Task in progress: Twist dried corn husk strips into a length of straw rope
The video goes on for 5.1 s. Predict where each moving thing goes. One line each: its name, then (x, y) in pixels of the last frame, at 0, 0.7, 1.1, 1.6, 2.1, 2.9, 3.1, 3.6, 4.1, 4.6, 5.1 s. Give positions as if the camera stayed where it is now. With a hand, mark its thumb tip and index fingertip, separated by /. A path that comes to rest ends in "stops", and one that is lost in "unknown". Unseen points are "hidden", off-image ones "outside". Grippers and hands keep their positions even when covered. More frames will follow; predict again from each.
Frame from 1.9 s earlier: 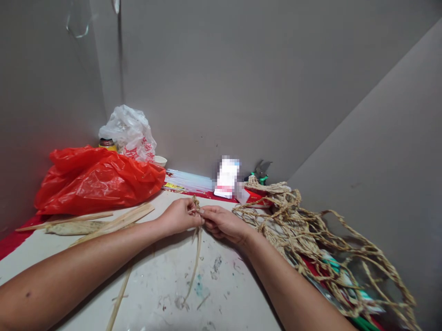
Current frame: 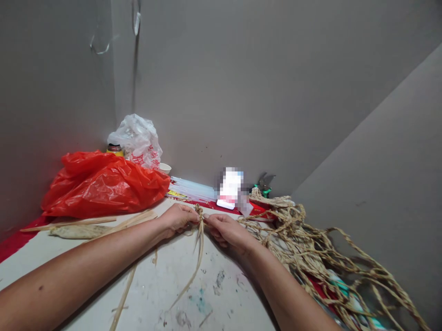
right hand: (203, 214)/(212, 228) (201, 224)/(204, 222) (202, 220)/(207, 229) (202, 222)/(211, 227) (201, 224)/(208, 229) (207, 220)/(204, 219) (199, 216)/(198, 213) (206, 203)/(209, 207) (223, 205)/(224, 202) (206, 221)/(212, 221) (202, 223)/(208, 222)

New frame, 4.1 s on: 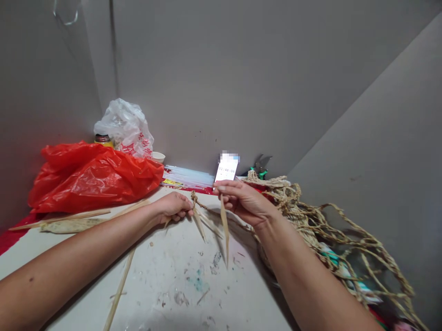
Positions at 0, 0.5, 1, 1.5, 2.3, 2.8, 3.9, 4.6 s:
long bent corn husk strip: hidden hidden hidden hidden hidden (226, 240) (192, 251) (193, 250)
right hand: (218, 190)/(218, 187) (202, 206)/(207, 206) (198, 209)/(203, 208) (198, 210)/(199, 213) (202, 218)/(205, 223) (201, 208)/(204, 217) (204, 193)/(203, 205) (194, 204)/(199, 213)

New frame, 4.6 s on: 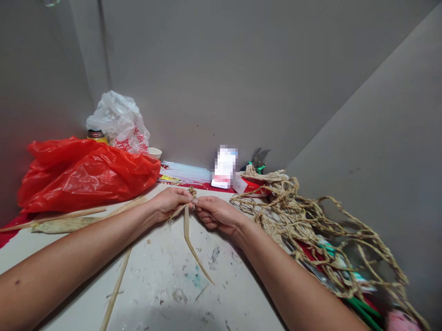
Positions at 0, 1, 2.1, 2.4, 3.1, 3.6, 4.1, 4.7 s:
long bent corn husk strip: (190, 246) (194, 272) (197, 283) stops
right hand: (191, 200)/(196, 209) (196, 228)/(206, 231) (192, 208)/(192, 215) (194, 201)/(197, 208) (191, 200)/(195, 202) (189, 198)/(194, 204) (192, 201)/(196, 204) (193, 201)/(197, 204)

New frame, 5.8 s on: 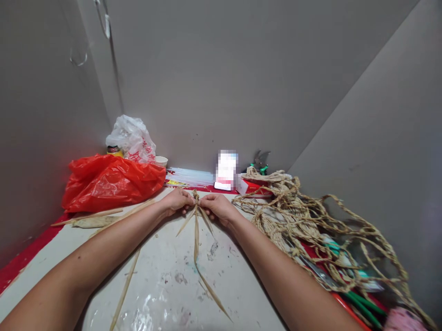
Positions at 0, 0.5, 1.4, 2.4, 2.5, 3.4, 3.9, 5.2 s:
long bent corn husk strip: (198, 270) (198, 270) (198, 270) (198, 270) (198, 270) (198, 270) (198, 270) (201, 225)
left hand: (198, 204)/(195, 205) (199, 206)/(195, 204) (200, 204)/(193, 202) (201, 209)/(200, 206) (203, 212)/(201, 205) (198, 204)/(194, 206) stops
right hand: (197, 203)/(200, 207) (196, 205)/(200, 206) (194, 201)/(201, 207) (195, 204)/(202, 208) (195, 205)/(202, 209) (198, 208)/(203, 212) (214, 195)/(212, 196) (202, 203)/(208, 207)

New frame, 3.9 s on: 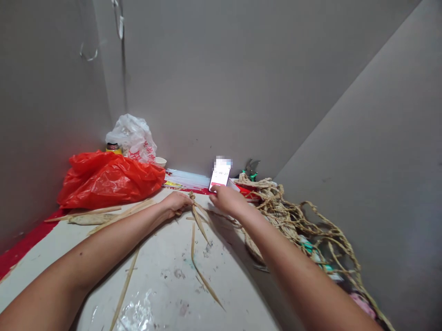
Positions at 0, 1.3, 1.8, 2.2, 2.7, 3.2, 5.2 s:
long bent corn husk strip: (195, 267) (199, 224) (200, 222) (199, 222) (199, 222) (199, 222) (183, 229)
right hand: (211, 197)/(208, 198) (200, 204)/(205, 208) (206, 196)/(207, 201) (198, 205)/(202, 209) (199, 204)/(199, 210) (199, 203)/(195, 205) (185, 212)/(194, 221)

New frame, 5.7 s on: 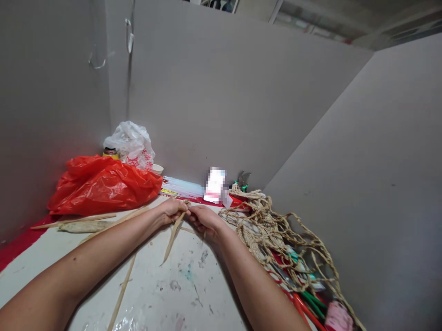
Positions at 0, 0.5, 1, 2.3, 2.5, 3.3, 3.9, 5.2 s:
left hand: (190, 213)/(188, 212) (191, 212)/(188, 209) (189, 212)/(188, 215) (192, 212)/(191, 220) (192, 214)/(191, 220) (192, 217)/(187, 219) (192, 215)/(185, 215) (190, 218)/(192, 222)
right hand: (185, 207)/(188, 216) (189, 211)/(193, 215) (185, 209)/(190, 216) (192, 216)/(193, 221) (192, 219)/(192, 224) (194, 217)/(193, 223) (183, 225)/(181, 231) (188, 215)/(195, 220)

